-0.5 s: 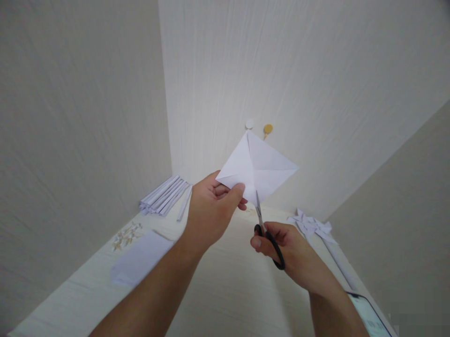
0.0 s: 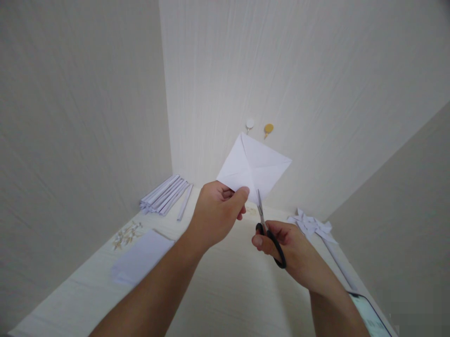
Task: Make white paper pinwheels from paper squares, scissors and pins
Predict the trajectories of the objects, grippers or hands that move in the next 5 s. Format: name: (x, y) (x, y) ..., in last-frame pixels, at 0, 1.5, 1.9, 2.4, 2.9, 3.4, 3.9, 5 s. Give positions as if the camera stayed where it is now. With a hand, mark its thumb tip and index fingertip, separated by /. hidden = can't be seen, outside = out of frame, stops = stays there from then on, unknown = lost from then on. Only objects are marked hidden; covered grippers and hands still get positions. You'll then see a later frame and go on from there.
left hand: (248, 189)/(245, 209) (250, 188)/(246, 212) (248, 189)/(244, 212) (247, 190)/(242, 213) (246, 189)/(241, 213) (246, 189)/(241, 212) (249, 192)/(244, 217) (254, 194)/(247, 218)

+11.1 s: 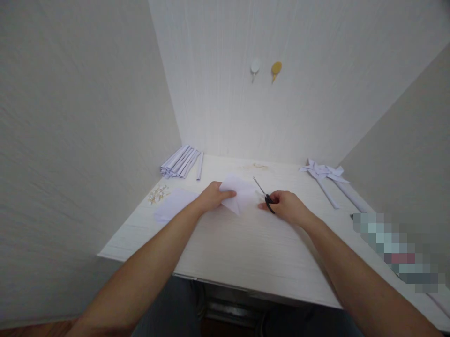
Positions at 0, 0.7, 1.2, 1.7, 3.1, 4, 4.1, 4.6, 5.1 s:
white paper square with diagonal cuts: (240, 196) (246, 185) (242, 183) (249, 188) stops
black-handled scissors: (266, 195) (258, 214) stops
left hand: (237, 195)/(234, 196) (248, 185)/(245, 183) (246, 184)/(243, 181) (253, 188)/(250, 187) stops
right hand: (259, 206)/(270, 209) (263, 223)/(271, 222) (263, 203)/(261, 201) (262, 207)/(258, 206) (260, 205)/(260, 204) (261, 203)/(263, 202) (260, 202)/(263, 201) (261, 200)/(264, 198) (261, 200)/(266, 197)

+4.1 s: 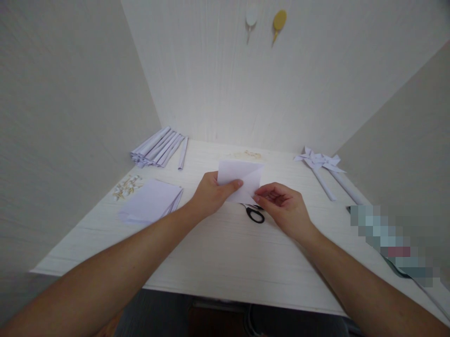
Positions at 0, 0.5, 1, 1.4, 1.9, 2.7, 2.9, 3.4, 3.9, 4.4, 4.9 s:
right hand: (253, 197)/(256, 195) (254, 195)/(258, 192) (254, 194)/(260, 191) (256, 194)/(261, 189) (255, 195)/(257, 190) (255, 195)/(257, 194) (254, 194)/(257, 194) (255, 194)/(257, 194) (255, 194)/(257, 193) (257, 193)/(261, 192) (264, 189)/(269, 174)

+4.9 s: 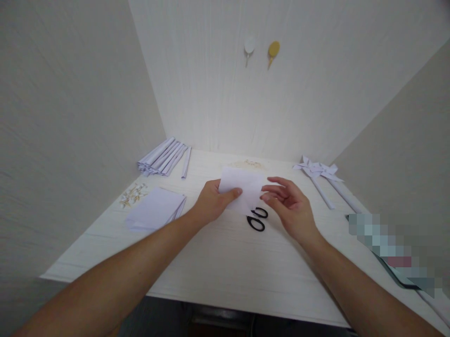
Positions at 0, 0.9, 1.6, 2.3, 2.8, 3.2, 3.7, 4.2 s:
right hand: (262, 198)/(266, 184) (264, 196)/(261, 193) (260, 205)/(256, 200) (256, 203)/(257, 202) (257, 201)/(260, 199) (258, 201)/(260, 199) (258, 198)/(263, 196) (252, 209)/(261, 208)

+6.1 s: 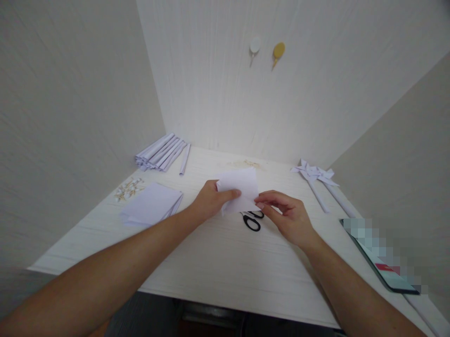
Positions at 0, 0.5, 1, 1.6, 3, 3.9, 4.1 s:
right hand: (258, 205)/(255, 202) (257, 202)/(258, 201) (256, 201)/(258, 199) (257, 200)/(260, 199) stops

